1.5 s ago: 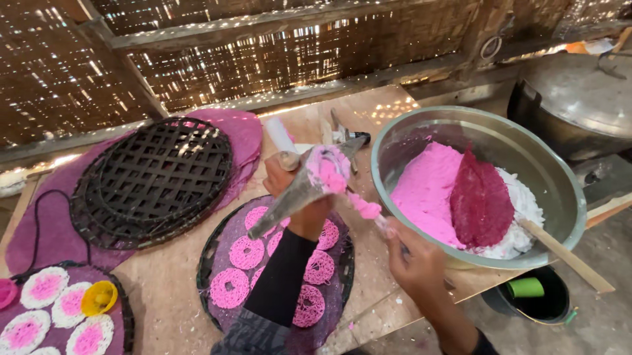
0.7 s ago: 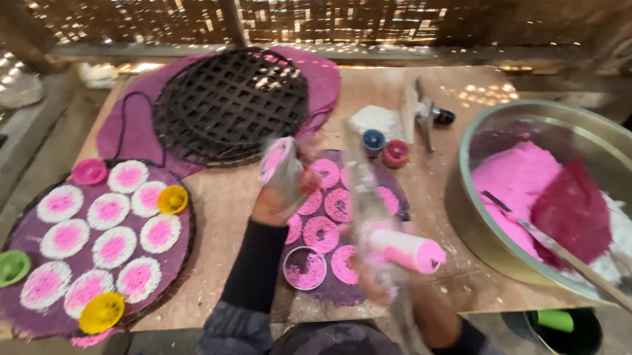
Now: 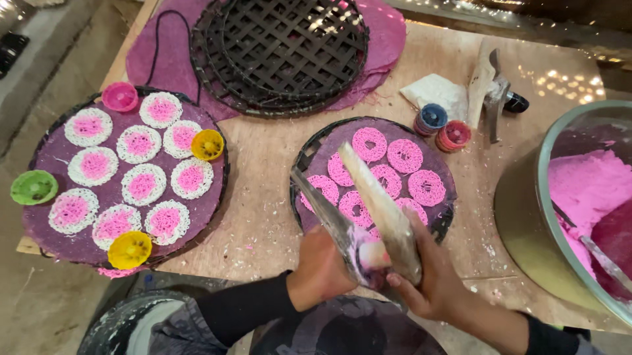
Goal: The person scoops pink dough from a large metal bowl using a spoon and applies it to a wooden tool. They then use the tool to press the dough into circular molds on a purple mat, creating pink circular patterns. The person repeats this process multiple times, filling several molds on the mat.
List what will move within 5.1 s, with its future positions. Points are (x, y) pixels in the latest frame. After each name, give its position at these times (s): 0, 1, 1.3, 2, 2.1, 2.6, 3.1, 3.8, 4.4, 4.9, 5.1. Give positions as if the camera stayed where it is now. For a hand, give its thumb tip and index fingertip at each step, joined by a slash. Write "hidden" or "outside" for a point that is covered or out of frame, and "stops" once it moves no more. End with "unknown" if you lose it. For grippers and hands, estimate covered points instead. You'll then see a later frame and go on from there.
dough press barrel with dark wooden handles: (351, 242) (328, 222) (317, 224) (340, 220) (340, 215) (299, 203) (302, 201) (298, 197) stops
weathered wooden press plunger: (389, 223) (359, 216) (345, 218) (372, 213) (377, 208) (317, 183) (321, 181) (315, 174) stops
left hand: (379, 276)/(368, 253) (272, 159)/(282, 176) (258, 160)/(264, 181) (232, 181)/(289, 159) (331, 247)/(343, 192) (339, 220)/(327, 188) (337, 219)/(324, 186) (330, 212)/(318, 184) (329, 214)/(316, 184) stops
right hand: (390, 274)/(411, 210) (400, 239)/(405, 243) (384, 246)/(392, 253) (409, 245)/(411, 250) (420, 245)/(411, 250) (365, 255)/(365, 240) (368, 249)/(356, 233) (341, 275)/(338, 226) (347, 272)/(348, 225) (344, 276)/(343, 224) (340, 273)/(336, 224)

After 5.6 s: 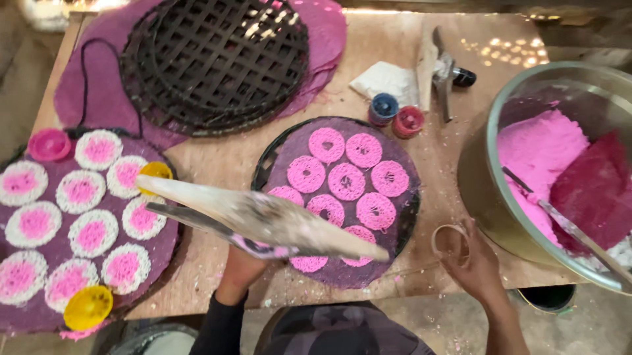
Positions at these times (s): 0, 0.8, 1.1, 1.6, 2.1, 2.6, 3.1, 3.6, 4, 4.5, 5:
dough press barrel with dark wooden handles: (255, 243) (308, 20) (301, 58) stops
weathered wooden press plunger: (262, 219) (289, 37) (288, 81) stops
pale wooden dough press: (436, 71) (436, 71) (436, 71) (466, 30) (366, 226) (344, 234) (330, 239) (344, 208) (345, 207) (324, 196) (301, 197)
left hand: (291, 248)/(274, 216) (268, 241)/(247, 235) (265, 249)/(242, 239) (272, 250)/(258, 240) (195, 168)/(236, 128) (208, 200)/(235, 215) (201, 216)/(223, 230) (202, 176)/(222, 192) (224, 169)/(243, 184) (175, 177)/(202, 190) (162, 192)/(183, 202)
right hand: (441, 251)/(471, 214) (308, 79)/(324, 41) (415, 61)/(445, 55) (449, 55)/(444, 60) (407, 278)/(388, 253) (372, 244)/(387, 251) (350, 250)/(375, 258) (369, 215)/(380, 219) (366, 211)/(390, 228) (345, 195)/(352, 197) (314, 197)/(334, 201)

